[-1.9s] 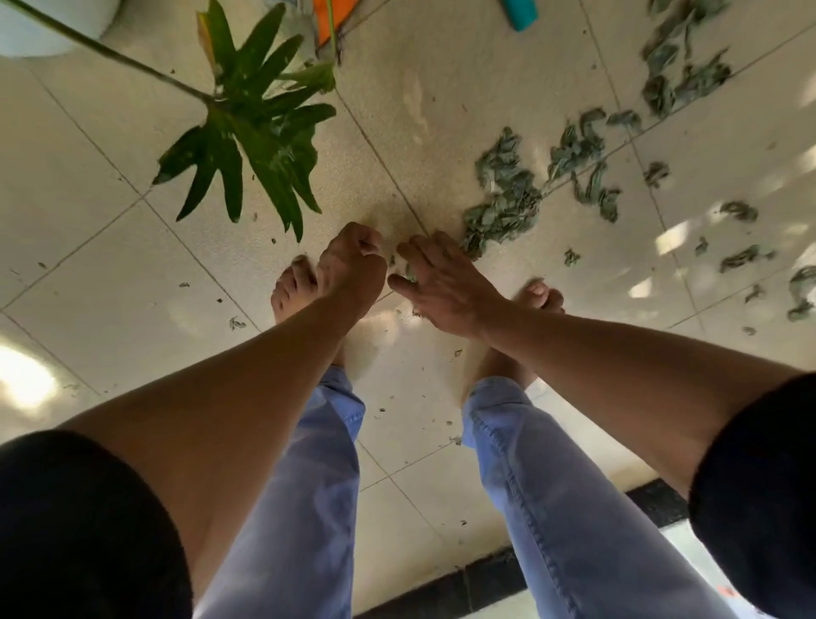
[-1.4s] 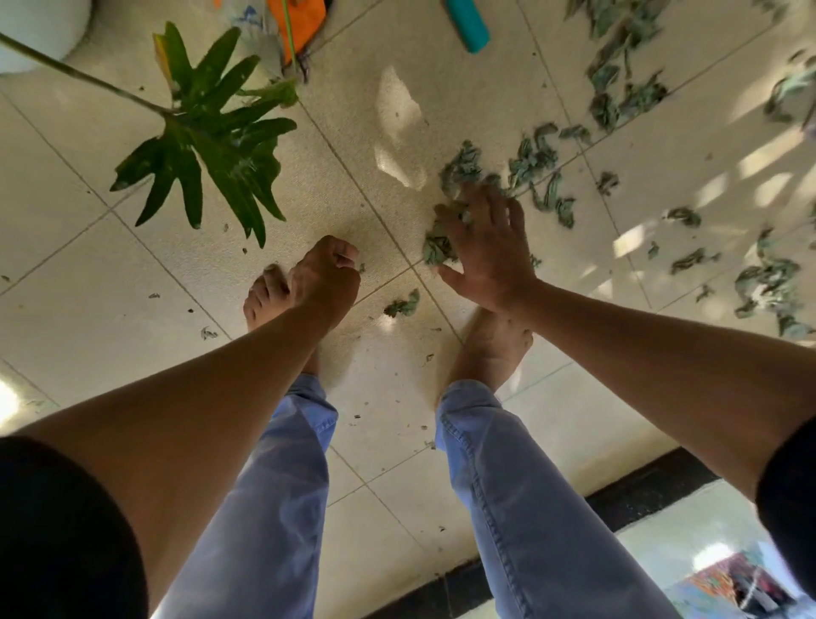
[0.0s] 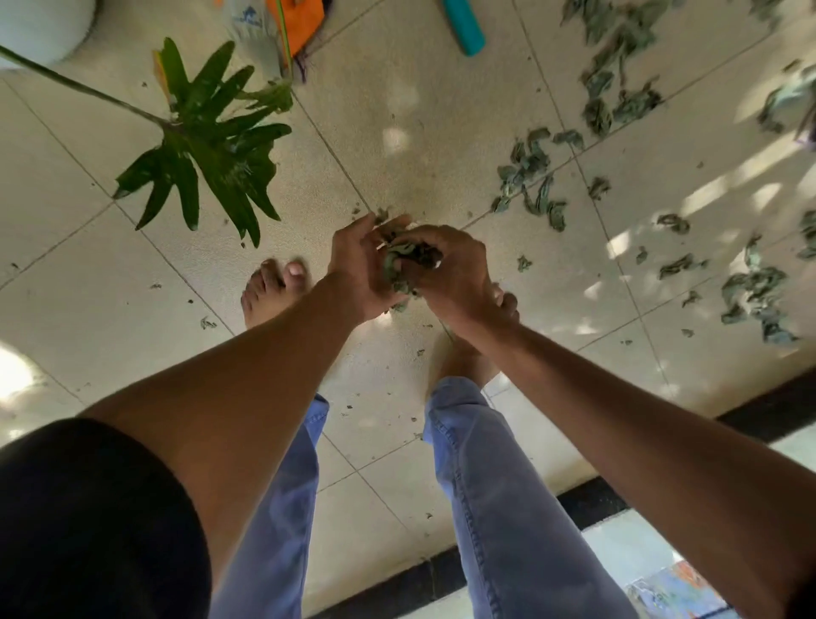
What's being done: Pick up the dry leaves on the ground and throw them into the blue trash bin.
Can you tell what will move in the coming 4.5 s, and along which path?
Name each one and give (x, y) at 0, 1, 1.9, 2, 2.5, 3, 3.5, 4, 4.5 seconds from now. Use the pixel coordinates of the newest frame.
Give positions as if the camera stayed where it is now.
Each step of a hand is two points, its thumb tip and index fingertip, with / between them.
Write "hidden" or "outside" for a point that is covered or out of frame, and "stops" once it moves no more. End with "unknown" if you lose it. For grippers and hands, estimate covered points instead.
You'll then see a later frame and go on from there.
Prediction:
large bunch of dry leaves: (405, 259) (377, 250) (302, 269) (300, 271) (305, 273) (301, 277) (298, 288) (335, 254) (433, 218)
left hand: (374, 217)/(409, 228) (381, 218)/(388, 228) (310, 238)/(305, 245) (308, 241)/(304, 250) (313, 244)/(309, 254) (308, 247)/(302, 256) (307, 264)/(305, 272) (310, 225)/(333, 240) (438, 193)/(452, 201)
right hand: (401, 264)/(397, 236) (395, 258)/(387, 218) (386, 329)/(413, 272) (385, 322)/(401, 275) (363, 211)/(354, 200) (348, 289)/(349, 241) (360, 296)/(346, 277) (358, 279)/(361, 268) (453, 230)/(449, 233)

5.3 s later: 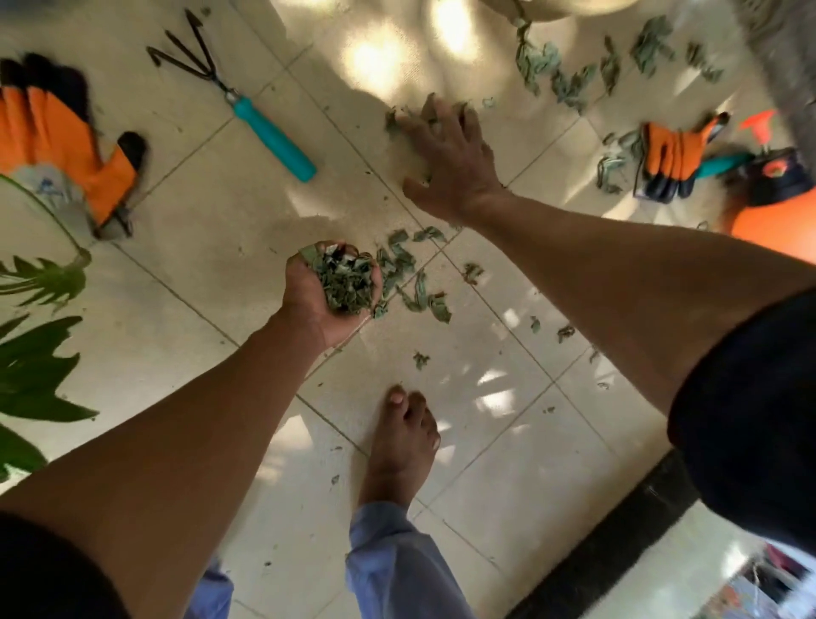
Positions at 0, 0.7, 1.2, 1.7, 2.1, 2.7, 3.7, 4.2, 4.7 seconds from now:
large bunch of dry leaves: (344, 277) (345, 307) (328, 318) (327, 329) (334, 334) (338, 439) (580, 406) (423, 301) (341, 290)
left hand: (345, 250)/(350, 249) (354, 274)/(356, 279) (337, 283)/(338, 289) (332, 299)/(337, 304) (339, 299)/(368, 296) (364, 423)/(412, 427) (576, 314)/(589, 342) (460, 264)/(448, 275) (362, 270)/(361, 278)
right hand: (405, 187)/(405, 122) (447, 260)/(478, 223) (370, 300)/(390, 226) (414, 293)/(402, 275) (381, 331)/(390, 301) (362, 423)/(361, 412) (740, 473)/(649, 372) (515, 422)/(536, 372) (405, 369)/(424, 305)

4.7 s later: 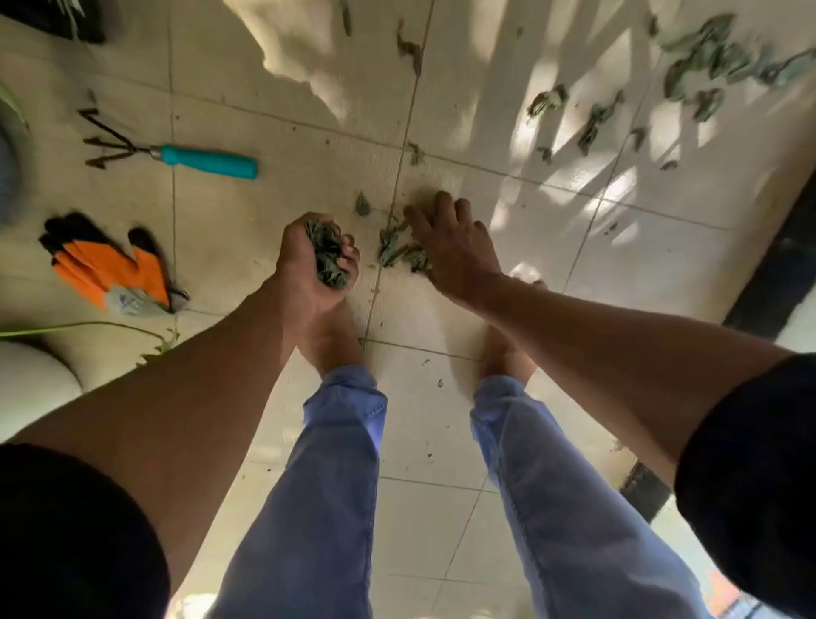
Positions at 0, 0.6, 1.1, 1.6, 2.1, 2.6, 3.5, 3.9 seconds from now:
large bunch of dry leaves: (328, 253) (339, 260) (336, 262) (342, 235) (363, 189) (377, 119) (602, 117) (638, 97)
left hand: (336, 224)/(333, 234) (345, 232)/(343, 243) (345, 232)/(344, 247) (337, 204)/(357, 202) (360, 122)/(404, 158) (412, 29)/(414, 70) (638, 64)/(628, 81) (676, 47)/(658, 70)
right hand: (434, 277)/(415, 213) (407, 268)/(379, 251) (401, 244)/(388, 240) (354, 229)/(333, 203) (382, 188)/(381, 186) (401, 81)/(349, 98) (730, 105)/(777, 60) (725, 88)/(754, 36)

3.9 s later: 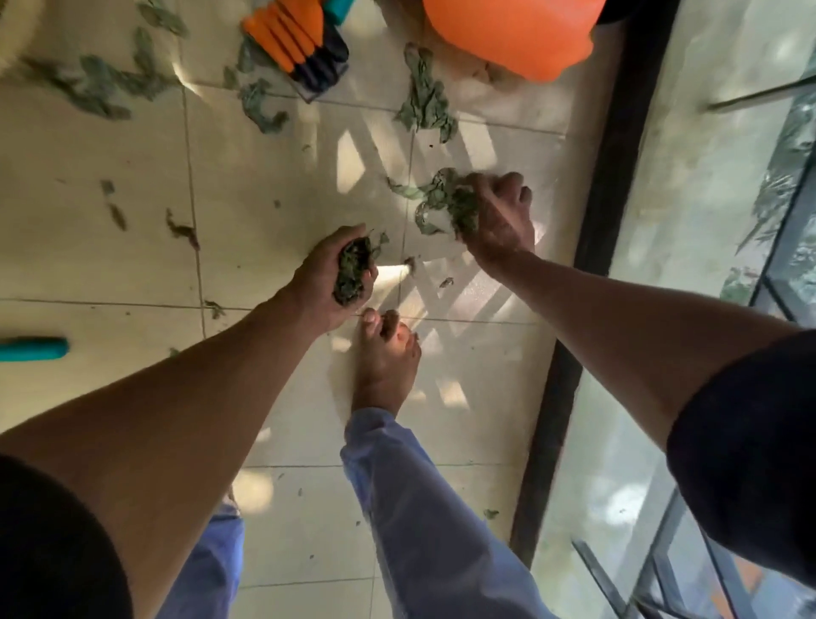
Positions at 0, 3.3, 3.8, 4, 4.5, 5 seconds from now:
large bunch of dry leaves: (352, 269) (42, 443) (104, 422) (119, 423) (90, 429) (95, 444)
left hand: (370, 229)/(365, 245) (22, 391)/(31, 405) (96, 384)/(100, 394) (111, 387)/(116, 393) (76, 393)/(86, 403) (82, 407)/(87, 422)
right hand: (462, 224)/(472, 183) (56, 439)/(8, 390) (269, 395)/(260, 358) (231, 368)/(217, 346) (202, 330)/(191, 298) (166, 366)/(140, 335)

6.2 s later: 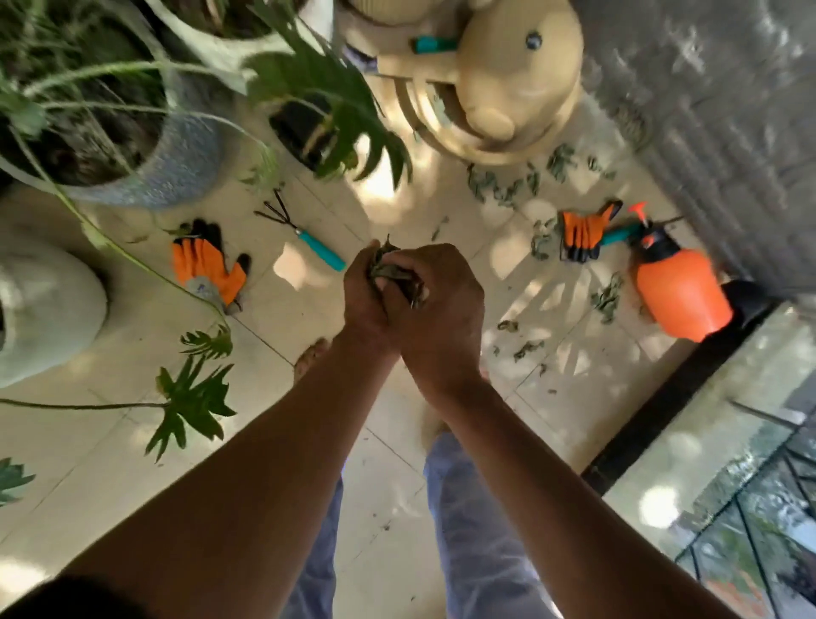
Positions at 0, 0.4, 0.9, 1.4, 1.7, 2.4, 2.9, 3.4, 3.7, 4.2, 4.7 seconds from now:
large bunch of dry leaves: (393, 274) (342, 286) (89, 418) outside outside outside outside outside outside hidden hidden
right hand: (390, 283)/(388, 264) (263, 276)/(264, 240) outside outside outside outside outside outside outside outside outside

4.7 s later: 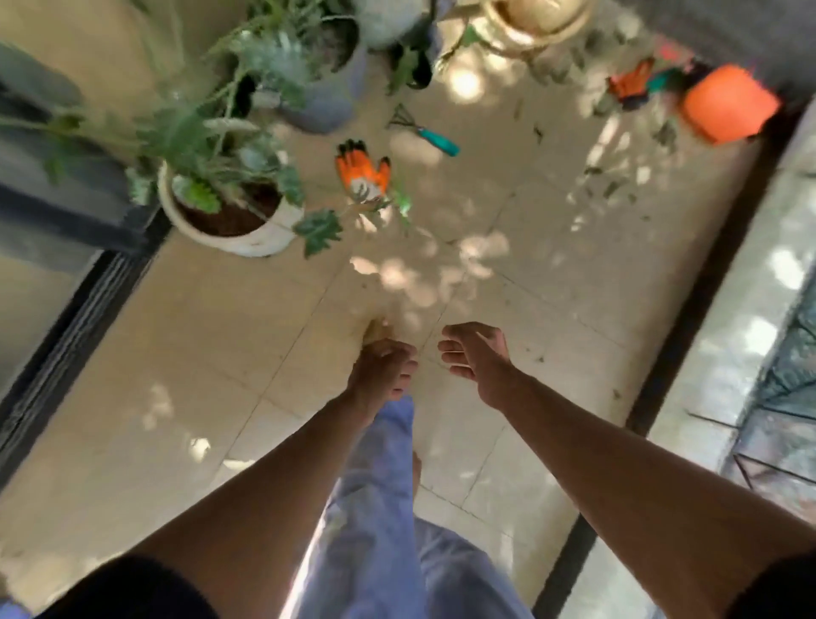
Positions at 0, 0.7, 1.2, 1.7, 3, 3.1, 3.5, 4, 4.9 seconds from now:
small bunch of dry leaves: (664, 133) (664, 133) (664, 133) (664, 133) (655, 144) (655, 144) (627, 145) (620, 154) (618, 130)
left hand: (410, 356)/(414, 358) (556, 179)/(554, 186) (670, 87)/(668, 94) (652, 84)/(652, 91) (613, 131)/(617, 138) (615, 133)/(615, 141) (612, 144)/(614, 149) (608, 141)/(606, 149) (611, 122)/(630, 116)
right hand: (445, 334)/(443, 338) (626, 163)/(616, 179) (687, 102)/(686, 103) (689, 110)/(691, 109) (657, 145)/(659, 133) (654, 152)/(665, 135) (642, 157)/(633, 134) (628, 156)/(614, 138) (625, 131)/(626, 114)

